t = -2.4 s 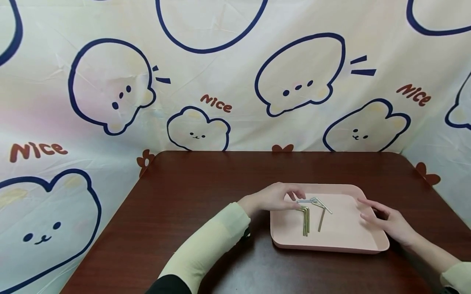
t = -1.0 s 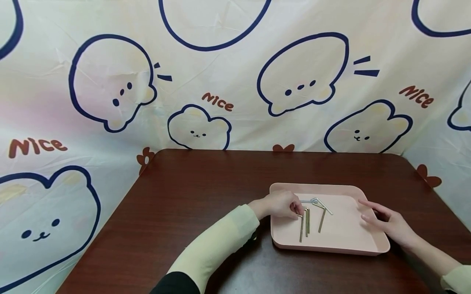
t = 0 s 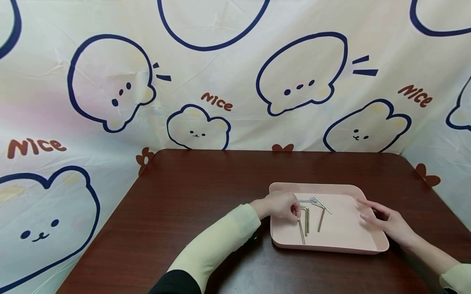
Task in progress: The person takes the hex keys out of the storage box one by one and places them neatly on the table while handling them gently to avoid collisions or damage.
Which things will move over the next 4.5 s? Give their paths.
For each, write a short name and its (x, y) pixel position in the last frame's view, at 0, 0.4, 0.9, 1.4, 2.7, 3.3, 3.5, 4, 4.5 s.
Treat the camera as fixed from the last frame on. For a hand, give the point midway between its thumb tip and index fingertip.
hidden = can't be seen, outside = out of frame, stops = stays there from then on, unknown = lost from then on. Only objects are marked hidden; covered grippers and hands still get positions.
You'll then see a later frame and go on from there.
gold L-shaped hex key: (301, 229) (300, 230) (298, 226) (299, 223) (271, 211) (255, 206) (247, 204) (227, 201) (213, 202)
left hand: (291, 219) (292, 218) (292, 215) (293, 210) (264, 199) (248, 195) (240, 193) (220, 191) (205, 192)

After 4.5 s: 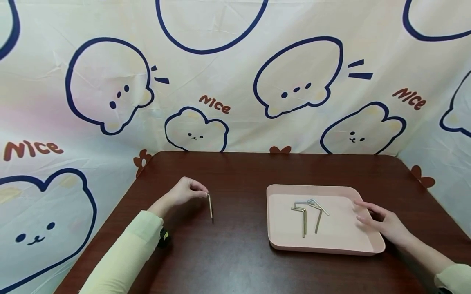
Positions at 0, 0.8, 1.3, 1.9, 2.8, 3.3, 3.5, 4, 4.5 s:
left hand: (203, 194) (199, 197) (199, 199) (198, 200) (198, 200) (198, 200) (198, 199) (202, 194) (221, 191)

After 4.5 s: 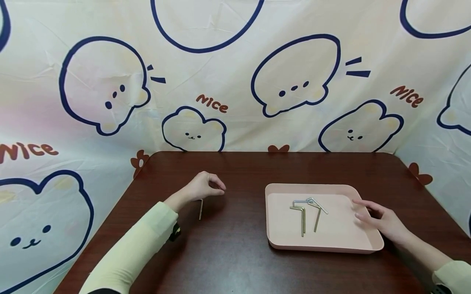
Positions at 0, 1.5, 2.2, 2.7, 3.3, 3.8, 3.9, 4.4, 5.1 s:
left hand: (220, 191) (284, 195) (294, 208) (292, 212) stops

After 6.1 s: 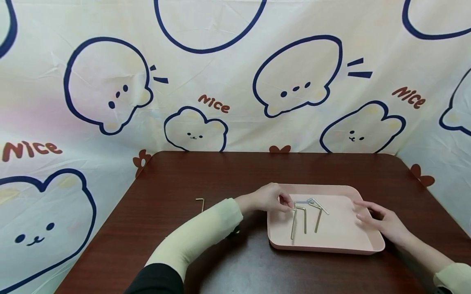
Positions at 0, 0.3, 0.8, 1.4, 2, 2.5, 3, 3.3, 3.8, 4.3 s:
gold L-shaped hex key: (294, 222) (288, 220) (278, 214) (262, 207) (243, 202) (231, 200) (224, 202) (221, 205) (218, 209) (214, 208)
left hand: (285, 209) (279, 207) (269, 201) (253, 195) (234, 191) (222, 190) (215, 192) (211, 196) (209, 200) (206, 199)

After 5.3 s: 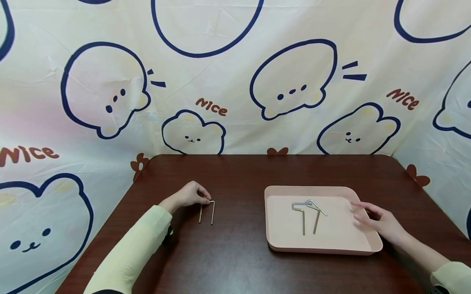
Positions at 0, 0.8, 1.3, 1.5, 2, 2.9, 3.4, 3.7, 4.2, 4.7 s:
left hand: (205, 202) (223, 198) (249, 199) (259, 199) (275, 198) (298, 201) (298, 204) (296, 209) (295, 213) (294, 215)

